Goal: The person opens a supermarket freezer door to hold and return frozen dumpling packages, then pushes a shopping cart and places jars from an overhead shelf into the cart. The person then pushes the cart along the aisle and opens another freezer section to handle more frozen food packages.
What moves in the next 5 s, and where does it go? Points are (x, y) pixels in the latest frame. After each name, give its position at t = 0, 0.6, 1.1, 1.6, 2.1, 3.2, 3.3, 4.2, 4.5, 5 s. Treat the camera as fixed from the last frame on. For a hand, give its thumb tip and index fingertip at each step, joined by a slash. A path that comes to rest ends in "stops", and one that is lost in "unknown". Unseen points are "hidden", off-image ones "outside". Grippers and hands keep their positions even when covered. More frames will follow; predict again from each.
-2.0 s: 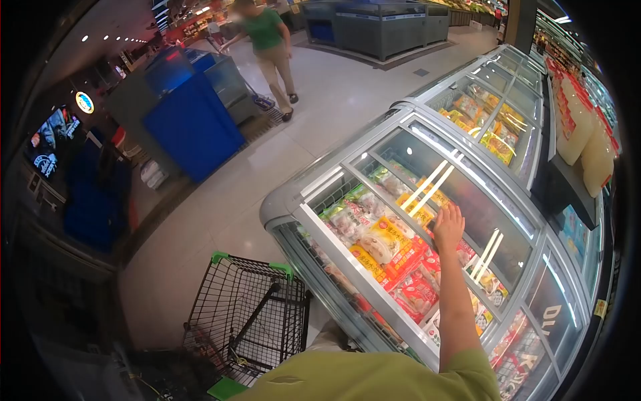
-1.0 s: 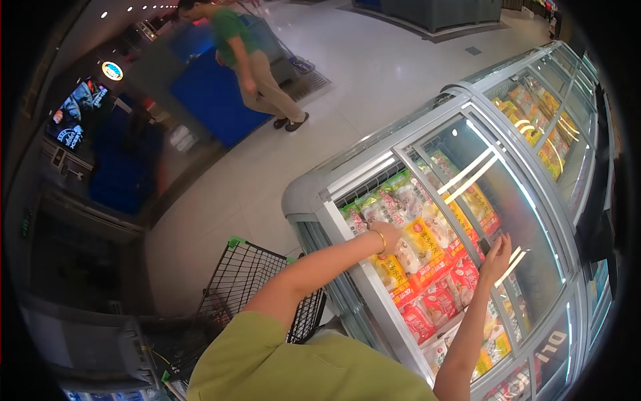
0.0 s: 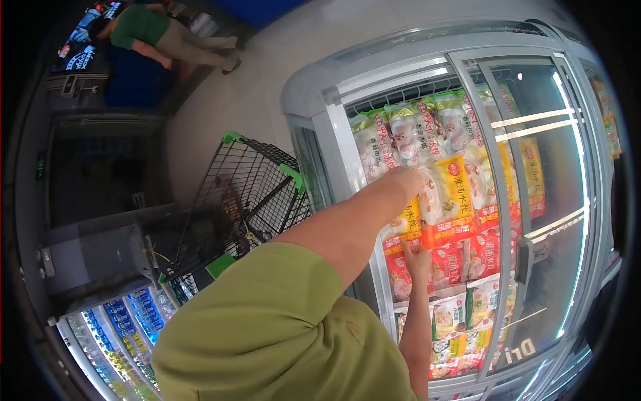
yellow and red dumpling package: (401, 225) (401, 223) (407, 226) (413, 313) (369, 322) (364, 321) (362, 323) (366, 317) stops
left hand: (408, 194)/(407, 187) (405, 204)/(410, 188) (409, 199)/(418, 186) (432, 274)/(446, 196) (369, 281)/(372, 269) (341, 296)/(348, 280) (340, 300)/(348, 282) (357, 266)/(365, 266) (353, 257)/(370, 256) (362, 264)/(366, 269)
right hand: (404, 244)/(413, 254) (414, 240)/(408, 243) (417, 241)/(406, 237) (442, 348)/(447, 327) (410, 344)/(411, 327) (394, 339)/(404, 329) (394, 340)/(403, 329) (418, 339)/(414, 323) (427, 345)/(424, 323) (427, 344)/(423, 322)

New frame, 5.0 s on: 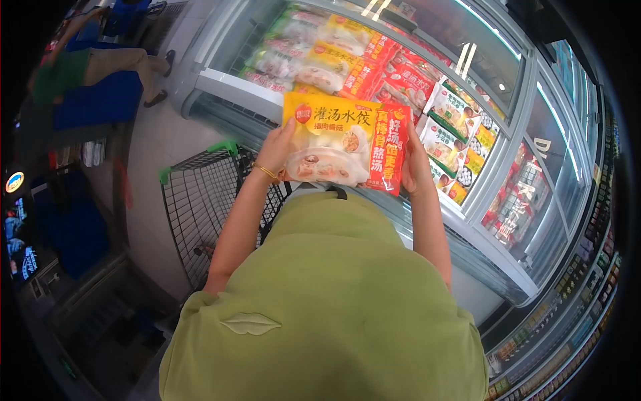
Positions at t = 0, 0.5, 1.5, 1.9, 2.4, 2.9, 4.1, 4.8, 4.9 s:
sliding glass freezer door: (441, 24) (441, 24) (441, 24) (441, 24) (441, 24) (441, 24) (398, 0) (408, 86) (408, 82)
yellow and red dumpling package: (344, 142) (366, 122) (314, 106) (314, 113) (316, 105) (321, 107) (321, 107) hidden hidden
left hand: (293, 117)/(307, 128) (344, 104)/(345, 124) (287, 98)/(284, 97) (281, 101)/(279, 105) (306, 106)/(303, 91) (331, 80)/(329, 53) (399, 36)/(394, 9) (347, 147)/(341, 101) (348, 147)/(341, 102)
right hand: (413, 122)/(392, 119) (417, 116)/(396, 112) (346, 118)/(346, 124) (348, 124)/(351, 133) (343, 119)/(350, 108) (352, 89)/(358, 67) (397, 24)/(402, 14) (334, 144)/(352, 114) (338, 147)/(354, 117)

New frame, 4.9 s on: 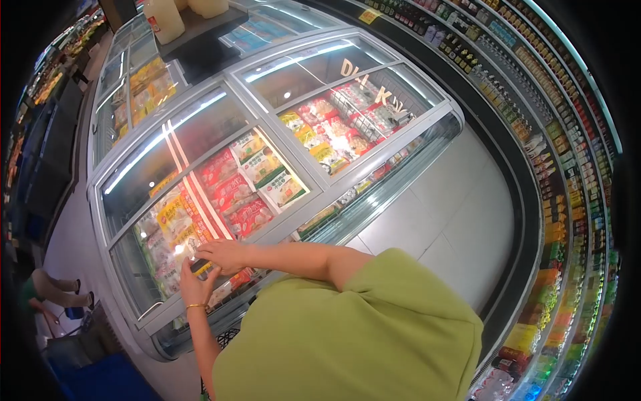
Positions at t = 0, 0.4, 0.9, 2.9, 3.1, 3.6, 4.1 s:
sliding glass freezer door: (203, 206) (205, 212) (192, 216) stops
black wire shopping cart with green corners: (225, 341) (225, 341) (225, 341) (225, 341) (287, 395) outside outside
left hand: (218, 270)/(190, 259) (233, 265)/(200, 253) (234, 249)/(200, 255) unknown
right hand: (214, 276)/(200, 256) (352, 141)/(357, 127) (393, 123)/(396, 117) unknown

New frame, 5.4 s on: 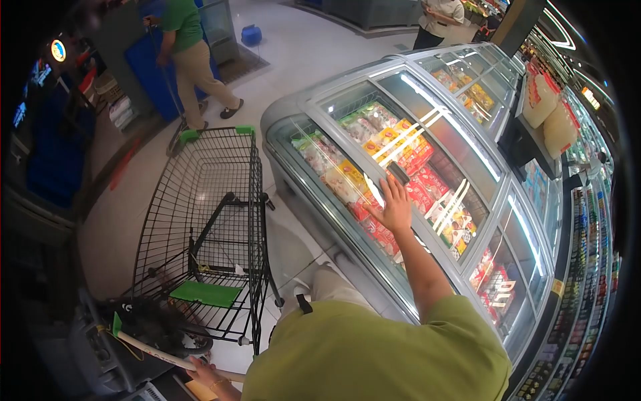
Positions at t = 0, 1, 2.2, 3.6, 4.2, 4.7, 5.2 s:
black wire shopping cart with green corners: (205, 233) (194, 162) (199, 122) (168, 118) (160, 99) (166, 96) (196, 40)
left hand: (190, 355)/(189, 359) (168, 296)/(151, 301) (143, 245)/(129, 240) (125, 220)/(115, 215) (122, 209)/(114, 206) (119, 205)/(109, 203) (143, 114)/(137, 120)
right hand: (369, 205)/(385, 180) (370, 202)/(385, 177) (396, 180)/(399, 178) (332, 125)/(341, 119) (320, 132)/(328, 126) (304, 174)/(308, 162) (287, 166)/(294, 146)

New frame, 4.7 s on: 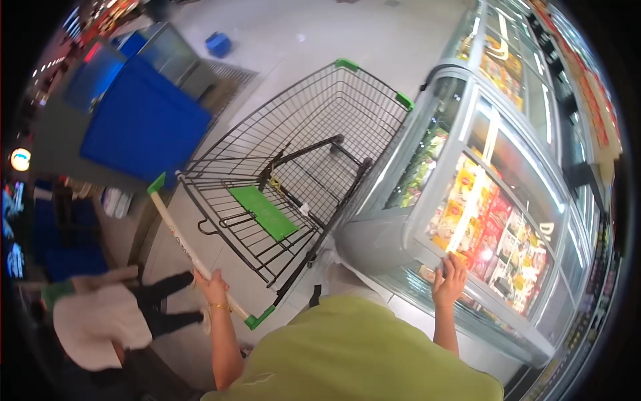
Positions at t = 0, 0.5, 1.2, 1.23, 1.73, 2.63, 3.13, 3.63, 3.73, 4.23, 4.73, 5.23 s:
black wire shopping cart with green corners: (292, 175) (316, 103) outside outside outside (403, 13) (423, 11) (431, 6) (432, 5) (433, 3) (437, 1) outside
left hand: (218, 271)/(199, 264) (241, 179)/(227, 179) (296, 10)/outside (291, 22)/(296, 8) (319, 14)/(315, 14) (371, 22)/(369, 22) outside outside outside (406, 5)/(405, 2) (412, 0)/outside outside
right hand: (440, 270)/(446, 260) (448, 300)/(457, 286) (357, 37)/(384, 25) (358, 50)/(380, 38) (390, 45)/(395, 43) (413, 42)/(414, 41) (426, 33)/(428, 32) (432, 25)/(434, 24) (433, 24)/(435, 24) (440, 21)/(442, 20) (443, 17)/(445, 16) (449, 14)/(450, 13)

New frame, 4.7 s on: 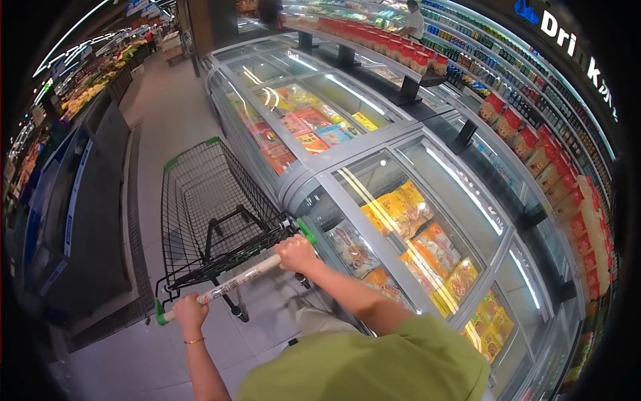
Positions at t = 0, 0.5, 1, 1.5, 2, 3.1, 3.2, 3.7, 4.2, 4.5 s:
black wire shopping cart with green corners: (215, 219) (203, 182) (193, 154) (193, 132) (193, 129) (204, 124) stops
red-topped rice wine jar: (440, 64) (440, 64) (440, 64) (440, 64) (440, 64) (440, 64) (440, 64) (435, 73) (348, 98) (301, 103)
left hand: (203, 301)/(199, 301) (184, 238)/(180, 239) (175, 194)/(173, 194) (183, 155)/(177, 153) (195, 148)/(191, 135) (379, 58)/(390, 48) (393, 65)/(403, 53) (415, 72)/(420, 63) (337, 83)/(346, 99) (295, 87)/(304, 104)
right hand: (284, 259)/(284, 254) (255, 200)/(254, 197) (234, 160)/(235, 157) (223, 130)/(222, 126) (222, 123)/(219, 114) (415, 55)/(428, 48) (418, 54)/(433, 47) (419, 56)/(432, 54) (347, 77)/(362, 78) (316, 84)/(317, 86)

